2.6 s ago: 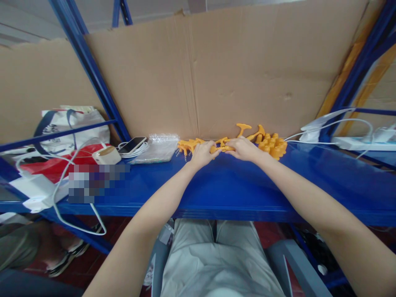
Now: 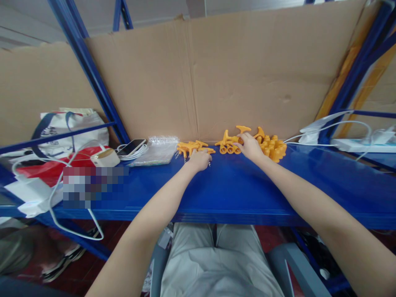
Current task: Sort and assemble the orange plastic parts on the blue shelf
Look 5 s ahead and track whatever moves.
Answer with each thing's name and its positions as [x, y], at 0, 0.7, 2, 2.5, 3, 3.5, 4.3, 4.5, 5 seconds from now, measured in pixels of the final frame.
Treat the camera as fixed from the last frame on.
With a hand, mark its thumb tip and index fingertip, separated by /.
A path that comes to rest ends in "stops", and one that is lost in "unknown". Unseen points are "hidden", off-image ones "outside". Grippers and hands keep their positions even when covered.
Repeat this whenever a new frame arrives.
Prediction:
orange T-handle corkscrew: [226, 138] [215, 138] [216, 144] stops
orange plastic sleeve: [236, 139] hidden [218, 150] stops
orange plastic sleeve: hidden hidden hidden [256, 154] [238, 156] [237, 153] [231, 151] stops
left hand: [207, 160]/[210, 162] [213, 163]/[215, 167] [203, 159]/[210, 156] [205, 158]/[207, 157] [207, 157]/[209, 153] [207, 156]/[208, 152] [212, 154]/[214, 152] stops
right hand: [234, 142]/[234, 137] [210, 145]/[216, 139] [253, 147]/[252, 146] [253, 149]/[249, 147] [236, 161]/[236, 161] [235, 157]/[234, 154] [230, 154]/[225, 147] stops

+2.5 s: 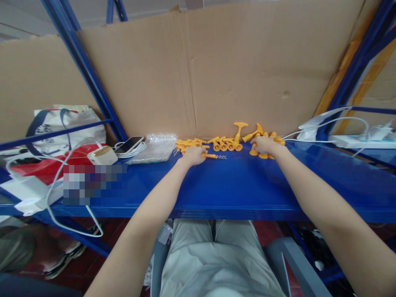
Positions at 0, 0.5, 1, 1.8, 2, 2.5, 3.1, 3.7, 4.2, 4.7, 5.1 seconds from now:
orange plastic sleeve: [254, 151] [236, 153] [235, 150] [229, 148] [229, 149] [229, 148] stops
left hand: [204, 155]/[205, 154] [205, 154]/[208, 150] [205, 153]/[206, 149] [211, 151]/[212, 149] [209, 151]/[211, 149] [210, 151]/[212, 148] [212, 150]/[210, 146] stops
right hand: [251, 145]/[247, 144] [234, 158]/[234, 158] [233, 154]/[232, 151] [228, 151]/[224, 144] [228, 152]/[223, 146] [226, 152]/[221, 144] [227, 144]/[230, 146] [229, 141]/[233, 149] [228, 142]/[232, 148] [227, 147]/[230, 148] [227, 147]/[227, 146]

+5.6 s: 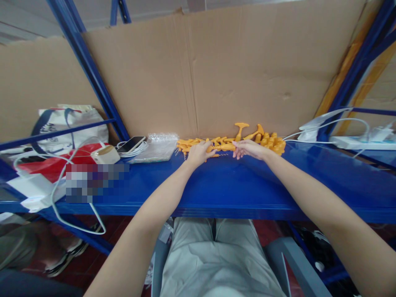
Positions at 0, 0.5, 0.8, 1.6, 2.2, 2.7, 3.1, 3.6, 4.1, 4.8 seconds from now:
orange T-handle corkscrew: [210, 148] [217, 145] [239, 133] [236, 137] [233, 140] [233, 140] [233, 140] hidden hidden hidden
orange plastic sleeve: [228, 147] [234, 141] [247, 136] [245, 142] [243, 146] [243, 146] [243, 146] hidden hidden hidden
orange plastic sleeve: hidden hidden hidden hidden hidden hidden [260, 156] [241, 151] [235, 149] [230, 149]
left hand: [214, 150]/[211, 145] [214, 150]/[213, 137] [209, 156]/[211, 149] [209, 157]/[212, 152] [208, 156]/[212, 154] [207, 157]/[208, 158] [206, 157]/[208, 159] [207, 156]/[209, 156] [208, 157]/[210, 157] [212, 152]/[214, 151]
right hand: [228, 142]/[234, 153] [236, 135]/[235, 138] [242, 138]/[244, 132] [244, 144]/[242, 137] [242, 148]/[240, 143] [251, 142]/[250, 139] [252, 152]/[253, 149] [239, 157]/[240, 154] [236, 151]/[234, 147] [229, 151]/[223, 147]

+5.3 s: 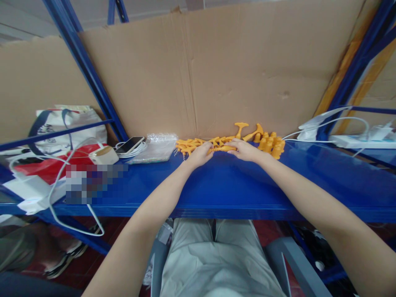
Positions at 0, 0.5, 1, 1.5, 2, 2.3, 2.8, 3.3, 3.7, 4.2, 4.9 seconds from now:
right hand: [227, 151]/[220, 147] [230, 151]/[224, 142] [227, 143]/[231, 151] [227, 145]/[230, 148] [231, 151]/[228, 147] [227, 143]/[233, 152] [227, 145]/[231, 149] [229, 148]/[233, 150] [229, 140]/[234, 153] [229, 137]/[230, 150] [228, 145]/[229, 146]

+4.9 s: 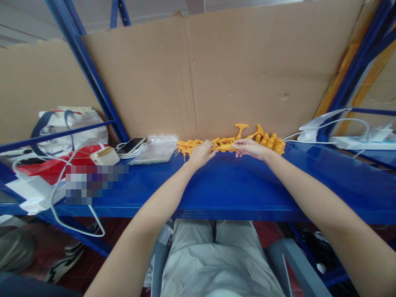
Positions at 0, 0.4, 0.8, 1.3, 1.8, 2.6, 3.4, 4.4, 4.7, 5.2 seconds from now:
orange T-handle corkscrew: [213, 148] [214, 143] [223, 132] [211, 135] hidden hidden hidden hidden hidden hidden
orange plastic sleeve: [228, 147] [230, 141] [238, 134] [222, 141] [208, 146] hidden [208, 148] hidden hidden hidden
orange T-handle corkscrew: hidden hidden hidden hidden hidden hidden [195, 146] [212, 149] [214, 149] [216, 155]
left hand: [214, 150]/[212, 150] [212, 146]/[214, 139] [196, 154]/[201, 149] [196, 155]/[200, 152] [195, 155]/[200, 150] [192, 152]/[198, 148] [190, 147]/[195, 139] [212, 152]/[213, 152] [210, 149]/[212, 148] [211, 149]/[214, 151]
right hand: [229, 146]/[229, 147] [231, 141]/[233, 139] [233, 139]/[234, 131] [217, 141]/[210, 138] [210, 147]/[207, 147] [202, 148]/[202, 149] [207, 138]/[205, 141] [230, 143]/[227, 147] [231, 142]/[229, 146] [232, 143]/[230, 149]

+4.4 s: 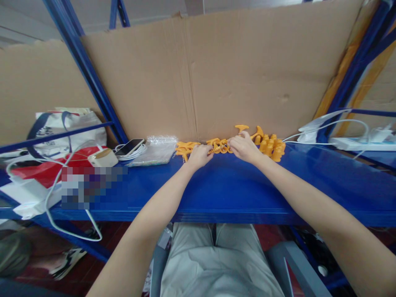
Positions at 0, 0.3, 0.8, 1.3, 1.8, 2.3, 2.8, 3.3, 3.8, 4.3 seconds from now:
orange T-handle corkscrew: [212, 151] [213, 150] [216, 157] [219, 159] [216, 155] [207, 152] stops
orange plastic sleeve: hidden hidden hidden hidden hidden [262, 147] [255, 148] [253, 146] [249, 144] [248, 149]
left hand: [212, 154]/[212, 154] [210, 150]/[211, 150] [211, 150]/[214, 152] [221, 155]/[220, 159] [218, 158]/[218, 156] [206, 155]/[206, 150] stops
right hand: [230, 144]/[226, 148] [231, 144]/[229, 147] [232, 145]/[230, 150] [233, 141]/[230, 145] [233, 141]/[230, 145] [262, 144]/[263, 142] [253, 148]/[257, 144] [251, 149]/[253, 146] [250, 149]/[250, 145] [250, 151]/[246, 146]

